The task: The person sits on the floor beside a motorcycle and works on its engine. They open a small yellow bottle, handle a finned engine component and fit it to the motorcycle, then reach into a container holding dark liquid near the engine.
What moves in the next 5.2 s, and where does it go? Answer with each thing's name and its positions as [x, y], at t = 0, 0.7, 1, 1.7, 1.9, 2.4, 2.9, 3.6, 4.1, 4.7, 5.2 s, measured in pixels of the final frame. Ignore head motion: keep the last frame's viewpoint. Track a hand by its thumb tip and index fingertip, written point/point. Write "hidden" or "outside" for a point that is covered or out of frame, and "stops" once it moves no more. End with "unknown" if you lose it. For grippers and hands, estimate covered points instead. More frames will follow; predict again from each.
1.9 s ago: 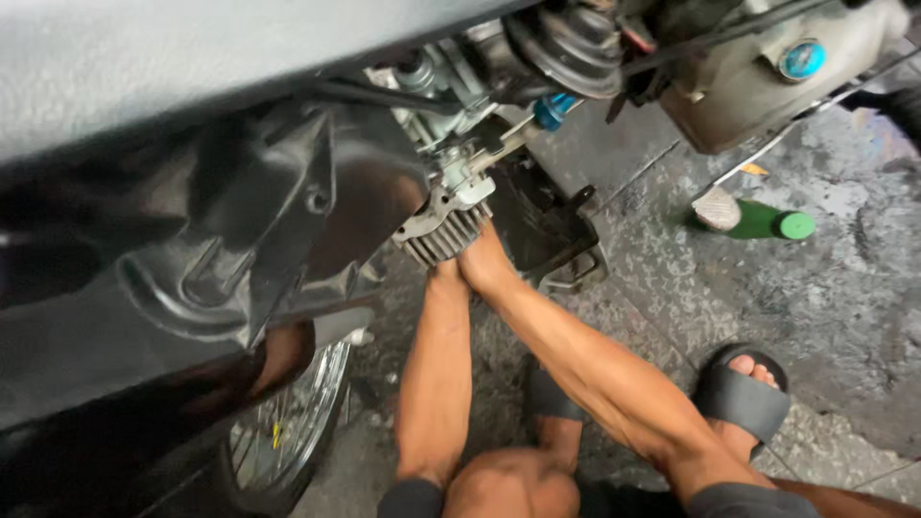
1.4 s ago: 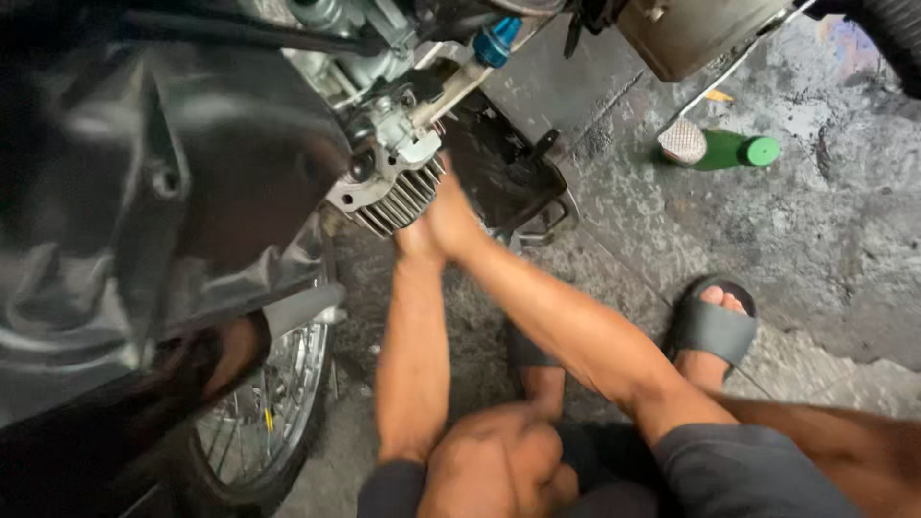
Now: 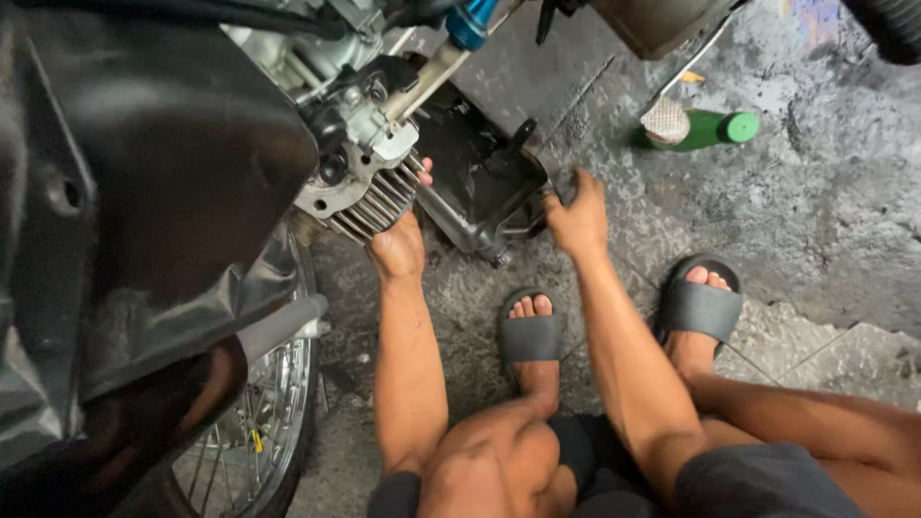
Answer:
finned metal cylinder head: [363, 187] [358, 187] [358, 186] [368, 191] [370, 194] [364, 190] [359, 187] [369, 183] [374, 176] [375, 176] [383, 176]
black cut-open plastic container: [482, 170] [522, 98] [524, 87] stops
left hand: [366, 192]/[392, 155] [375, 197]/[396, 165] [367, 196]/[366, 163] [381, 158]/[381, 136] [377, 148]/[377, 125] [376, 139]/[379, 114] [387, 152]/[391, 126] [383, 160]/[390, 132] [373, 171]/[383, 138] [364, 176]/[376, 142] [369, 182]/[374, 149]
right hand: [543, 184]/[571, 156] [550, 149]/[568, 148] [543, 158]/[573, 144] [377, 159]/[394, 101] [365, 143]/[363, 95] [369, 156]/[365, 110] [393, 147]/[381, 122] [421, 115]/[402, 117] [395, 191]/[381, 154] [390, 171]/[362, 168] [351, 154]/[337, 112]

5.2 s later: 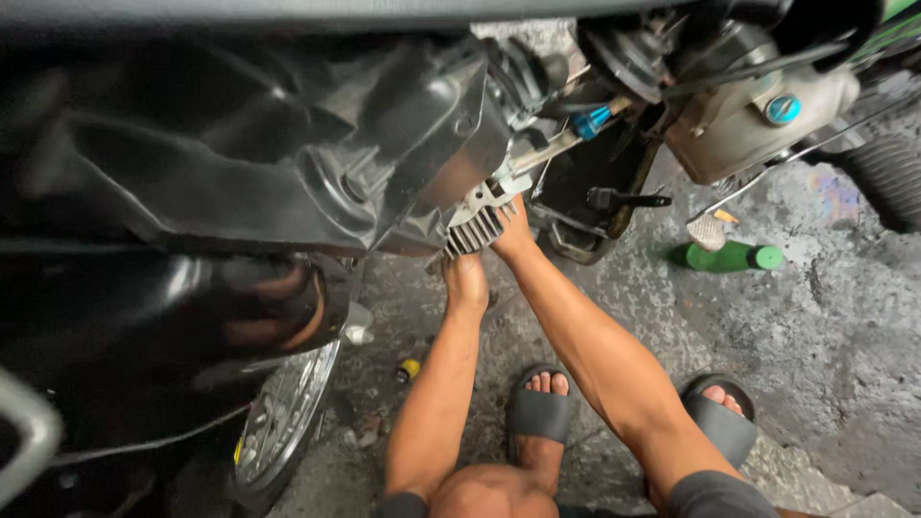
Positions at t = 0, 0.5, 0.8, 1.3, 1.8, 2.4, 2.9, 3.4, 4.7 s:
left hand: [468, 220]/[476, 199] [465, 193]/[480, 180] [464, 201]/[479, 187] [463, 209]/[476, 195] [469, 211]/[480, 197] [462, 192]/[472, 178] [471, 185]/[482, 171] [469, 195]/[480, 181] [556, 415]/[543, 402]
right hand: [461, 197]/[461, 166] [466, 215]/[466, 191] [468, 200]/[466, 179] [460, 210]/[458, 192] [465, 203]/[462, 190] [457, 206]/[458, 182] [474, 187]/[465, 171] [466, 196]/[455, 189] unknown

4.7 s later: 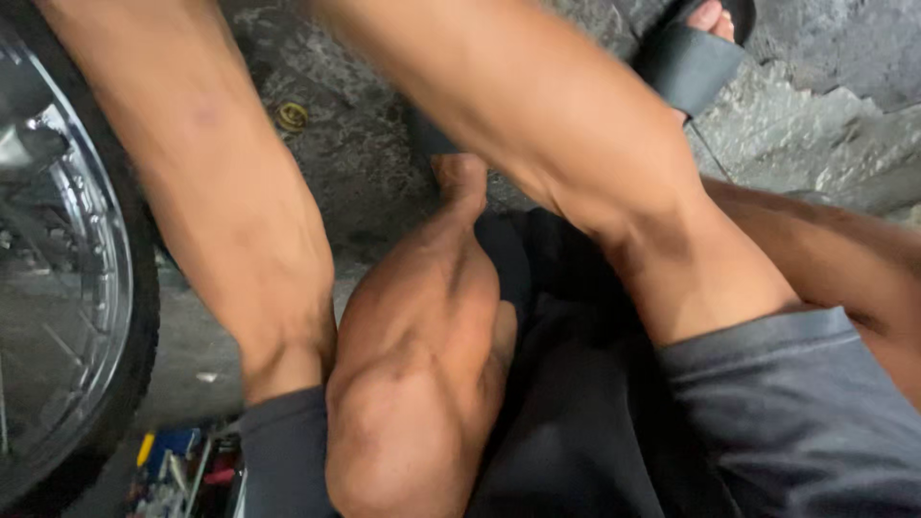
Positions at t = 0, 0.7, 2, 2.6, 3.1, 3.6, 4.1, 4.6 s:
left hand: [475, 114]/[453, 95] outside unknown

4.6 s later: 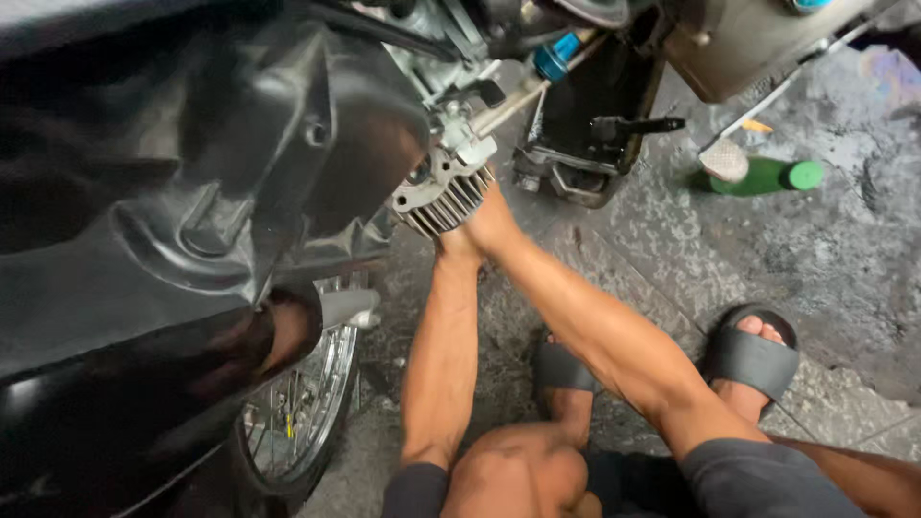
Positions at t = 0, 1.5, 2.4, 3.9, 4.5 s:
left hand: [470, 176]/[456, 146] [427, 188]/[443, 164] [436, 182]/[455, 150] [434, 177]/[458, 148] [443, 205]/[443, 184]
right hand: [438, 171]/[447, 138] [443, 185]/[460, 145] [455, 182]/[483, 145] [456, 173]/[459, 145] [493, 203]/[492, 207]

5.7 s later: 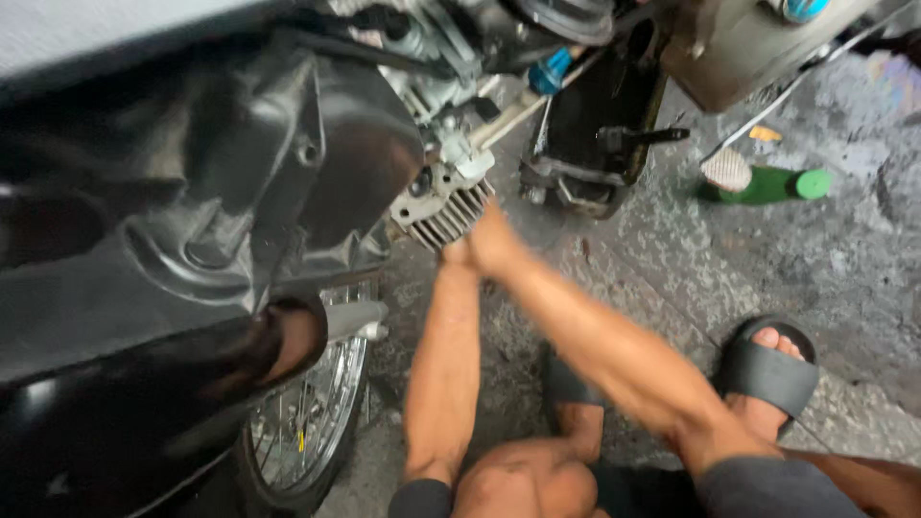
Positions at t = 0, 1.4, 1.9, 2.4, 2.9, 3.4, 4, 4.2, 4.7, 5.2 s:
short black rubber hose: hidden hidden hidden hidden hidden [542, 225] [621, 279] [601, 255] stops
left hand: [439, 189]/[459, 161] [445, 198]/[471, 170] [423, 231]/[438, 196] [405, 216]/[418, 190] [408, 217]/[409, 184] [422, 235]/[417, 204] [421, 240]/[422, 234] [404, 273]/[387, 255] [425, 199]/[401, 186] [406, 184]/[402, 177]
right hand: [447, 181]/[451, 143] [460, 204]/[460, 174] [480, 209]/[476, 180] [464, 234]/[462, 208] [479, 224]/[494, 233] [545, 228]/[549, 232] [542, 261]/[545, 246] [509, 237]/[494, 227] [482, 233]/[487, 241] [513, 247]/[486, 229]

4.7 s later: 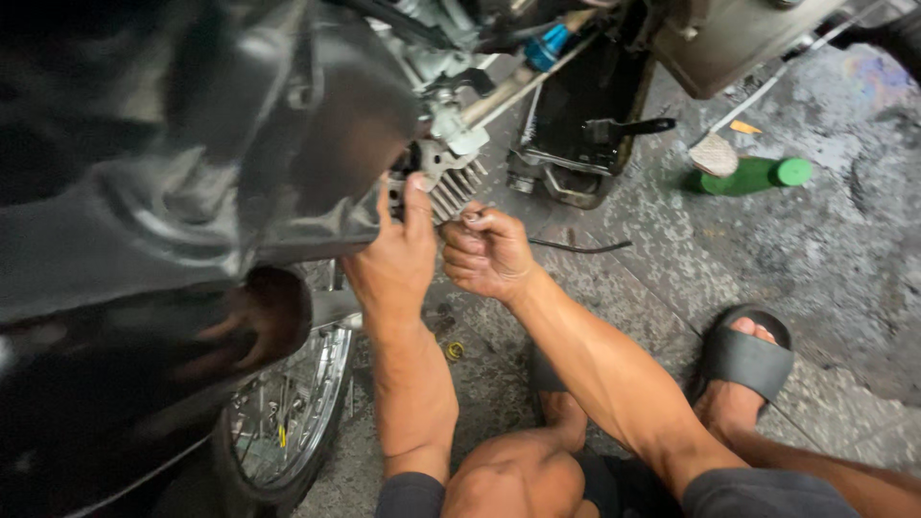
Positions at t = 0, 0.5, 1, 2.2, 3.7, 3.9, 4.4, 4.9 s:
finned metal cylinder head: [443, 178] [440, 183] [435, 184] [426, 192] stops
black-handled paintbrush: [632, 128] [632, 128] [632, 128] [643, 125] [624, 117] [625, 120] [614, 136] [618, 135]
left hand: [416, 178]/[391, 164] [396, 161]/[392, 154] [365, 170]/[347, 168] [579, 122]/[580, 112] [564, 134]/[562, 131] [565, 133]/[563, 130] stops
right hand: [472, 216]/[477, 225] [503, 233]/[475, 214] [491, 245]/[477, 236] [658, 108]/[683, 101] [628, 103]/[639, 86] [629, 106]/[637, 94] [631, 122]/[635, 119] [634, 114]/[636, 110]

